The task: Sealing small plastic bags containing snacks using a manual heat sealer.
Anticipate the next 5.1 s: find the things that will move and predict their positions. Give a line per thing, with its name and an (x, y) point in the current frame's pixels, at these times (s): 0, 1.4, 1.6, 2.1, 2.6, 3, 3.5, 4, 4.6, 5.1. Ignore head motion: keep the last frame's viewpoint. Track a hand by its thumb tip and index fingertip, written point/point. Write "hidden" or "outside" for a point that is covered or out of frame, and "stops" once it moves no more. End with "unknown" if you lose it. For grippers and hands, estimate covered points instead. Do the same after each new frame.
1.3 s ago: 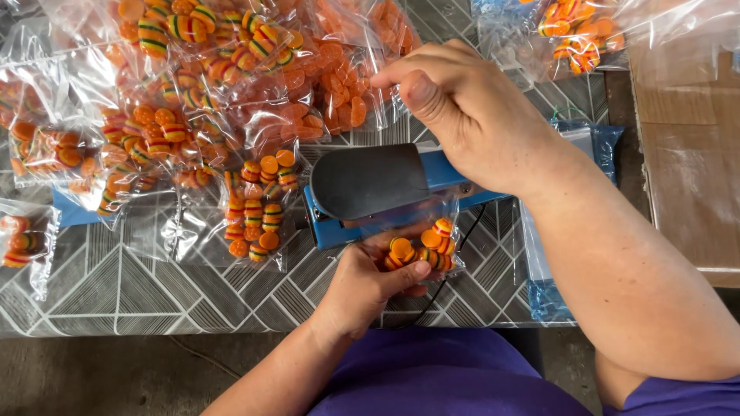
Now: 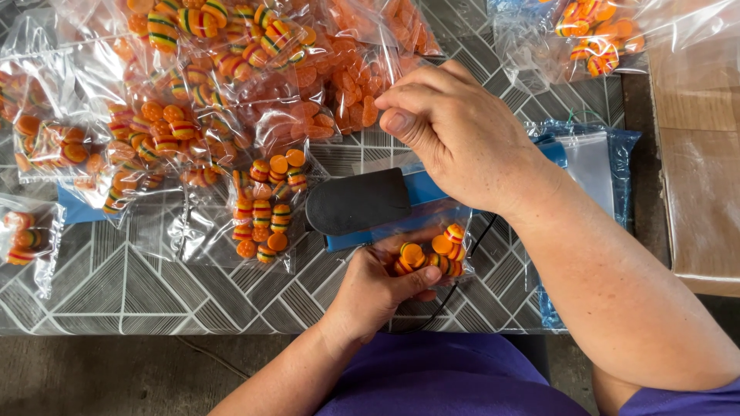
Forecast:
blue heat sealer with black handle: (422, 194) (428, 191) (427, 192) (427, 187) (427, 189) (439, 199) (447, 188) stops
left hand: (439, 273)/(441, 231) (443, 273)/(445, 231) (442, 273)/(444, 231) (442, 269)/(446, 229) (443, 271)/(446, 232) (448, 274)/(448, 232) (449, 278)/(451, 233) (446, 283)/(451, 239) stops
right hand: (390, 125)/(378, 102) (378, 125)/(382, 118) (379, 132)/(382, 116) (383, 130)/(388, 104) (384, 132)/(388, 105) (385, 123)/(399, 128) (527, 106)/(515, 86) (468, 256)/(452, 201) (447, 248)/(423, 198) (475, 238)/(463, 196)

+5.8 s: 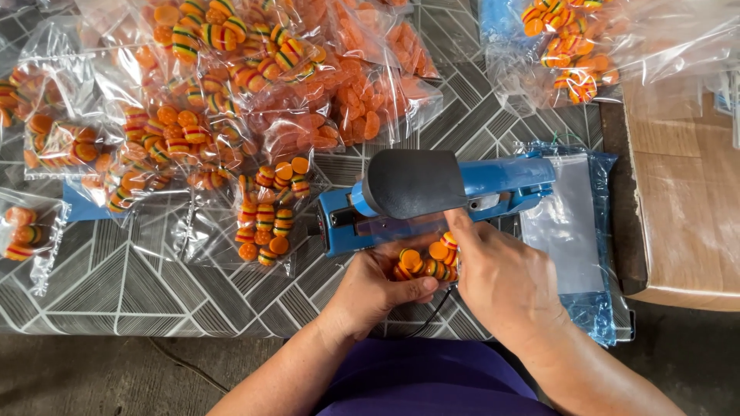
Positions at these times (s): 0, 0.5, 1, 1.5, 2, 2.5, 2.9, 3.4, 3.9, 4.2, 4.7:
clear bag of burger gummies: (424, 257) (420, 258) (410, 260) (419, 258) (424, 257) (430, 249) (426, 258) (446, 274) (442, 272) (446, 272) (448, 268)
left hand: (434, 286)/(437, 238) (434, 287)/(439, 239) (433, 288)/(436, 259) (434, 287)/(439, 237) (433, 287)/(436, 238) (432, 290)/(432, 261) (435, 288)/(439, 243) (443, 297)/(439, 251) (438, 290)/(416, 220) (432, 289)/(403, 210) (441, 278)/(436, 231)
right hand: (473, 243)/(460, 211) (445, 255)/(439, 208) (418, 254)/(408, 220) (451, 254)/(444, 216) (484, 260)/(480, 258) (404, 267)/(391, 253) (497, 251)/(493, 238) (477, 249)/(441, 247) (460, 240)/(435, 221) (464, 237)/(440, 219) (465, 235)/(446, 213)

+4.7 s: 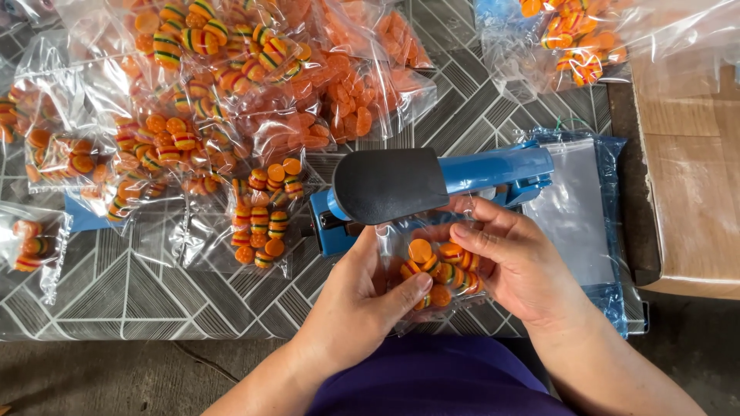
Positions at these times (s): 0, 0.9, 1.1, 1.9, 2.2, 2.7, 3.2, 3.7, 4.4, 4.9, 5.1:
clear bag of burger gummies: (438, 266) (443, 258) (440, 259) (438, 265) (436, 270) (417, 274) (329, 283) (256, 128) outside stops
left hand: (428, 277)/(424, 229) (436, 283)/(433, 213) (441, 277)/(435, 235) (386, 210)/(362, 242) (395, 201)/(419, 175) (388, 256)/(354, 222) (302, 298)/(259, 268) outside (262, 270)/(279, 264) (389, 330)/(377, 323) (457, 369)/(446, 334)
right hand: (456, 231)/(438, 209) (457, 234)/(439, 209) (458, 228)/(437, 208) (456, 225)/(438, 220) (455, 238)/(433, 213) (433, 253)/(427, 237) (483, 276)/(472, 277) (555, 280)/(533, 264) (641, 18)/(643, 8) outside outside

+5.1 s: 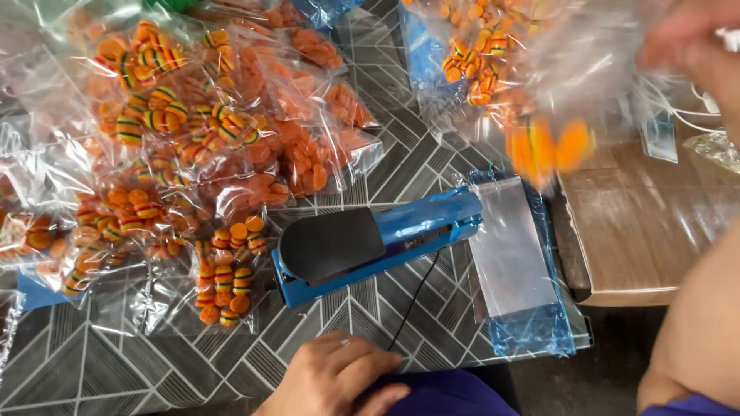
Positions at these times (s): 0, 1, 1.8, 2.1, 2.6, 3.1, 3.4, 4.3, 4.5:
clear bag of burger gummies: (557, 129) (350, 372) (374, 319) (377, 320) (373, 302) (364, 293) (362, 298) (368, 293) (374, 288)
left hand: (406, 389)/(396, 357) (403, 368)/(397, 324) (347, 314)/(374, 291) (333, 312)/(355, 271) (379, 320)/(379, 276) (383, 306)/(384, 281) (380, 302)/(381, 285) (381, 298)/(384, 280) (382, 301)/(384, 268)
right hand: (659, 39)/(641, 56) (378, 349)/(381, 345) (404, 275)/(397, 277) (408, 268)/(402, 274) (405, 290)/(408, 266) (347, 321)/(326, 256) (330, 286)/(355, 250) (398, 354)/(361, 277) (399, 346)/(367, 262)

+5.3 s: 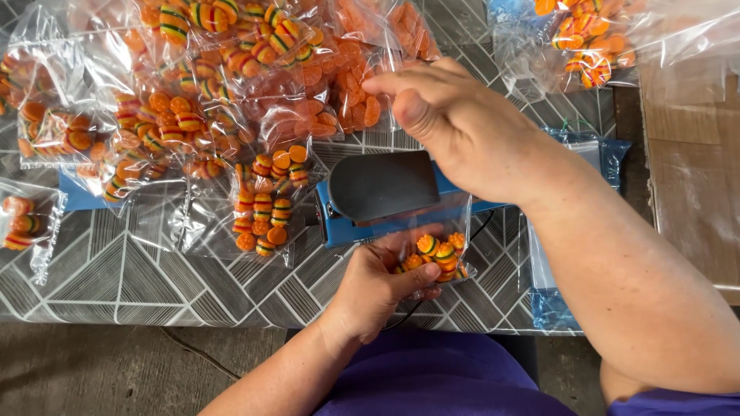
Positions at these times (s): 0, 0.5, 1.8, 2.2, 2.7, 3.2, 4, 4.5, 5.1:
left hand: (440, 270)/(442, 231) (440, 270)/(442, 228) (442, 269)/(447, 228) (442, 271)/(447, 233) (444, 270)/(450, 233) (448, 269)/(452, 230) (447, 273)/(452, 233) (445, 271)/(450, 249) (443, 275)/(450, 233)
right hand: (403, 104)/(366, 84) (374, 122)/(361, 102) (368, 122)/(370, 109) (367, 124)/(376, 103) (374, 123)/(379, 104) (379, 108)/(380, 102) (488, 269)/(473, 243) (447, 251)/(425, 206) (488, 231)/(482, 196)

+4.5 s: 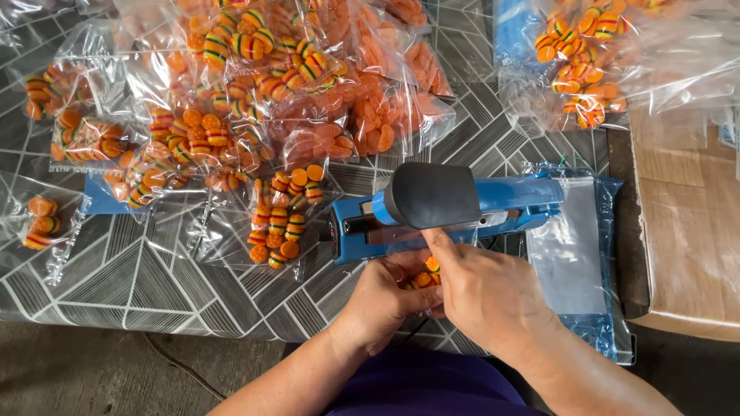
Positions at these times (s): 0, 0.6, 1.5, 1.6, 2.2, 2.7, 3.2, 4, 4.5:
clear bag of burger gummies: (432, 270) (439, 272) (421, 282) (419, 284) (436, 280) (428, 285) (447, 283) (452, 286) (450, 289)
left hand: (449, 288)/(454, 268) (447, 292)/(454, 252) (439, 313)/(439, 278) (446, 314)/(447, 265) (450, 310)/(453, 255) (448, 316)/(450, 266) (453, 308)/(455, 255) (446, 336)/(430, 245) (400, 193)/(382, 149)
right hand: (450, 270)/(431, 225) (490, 252)/(485, 219) (421, 264)/(389, 225) (442, 261)/(420, 237) (467, 256)/(464, 254) (444, 265)/(425, 245) (495, 251)/(483, 228) (472, 264)/(442, 245) (471, 266)/(442, 248)

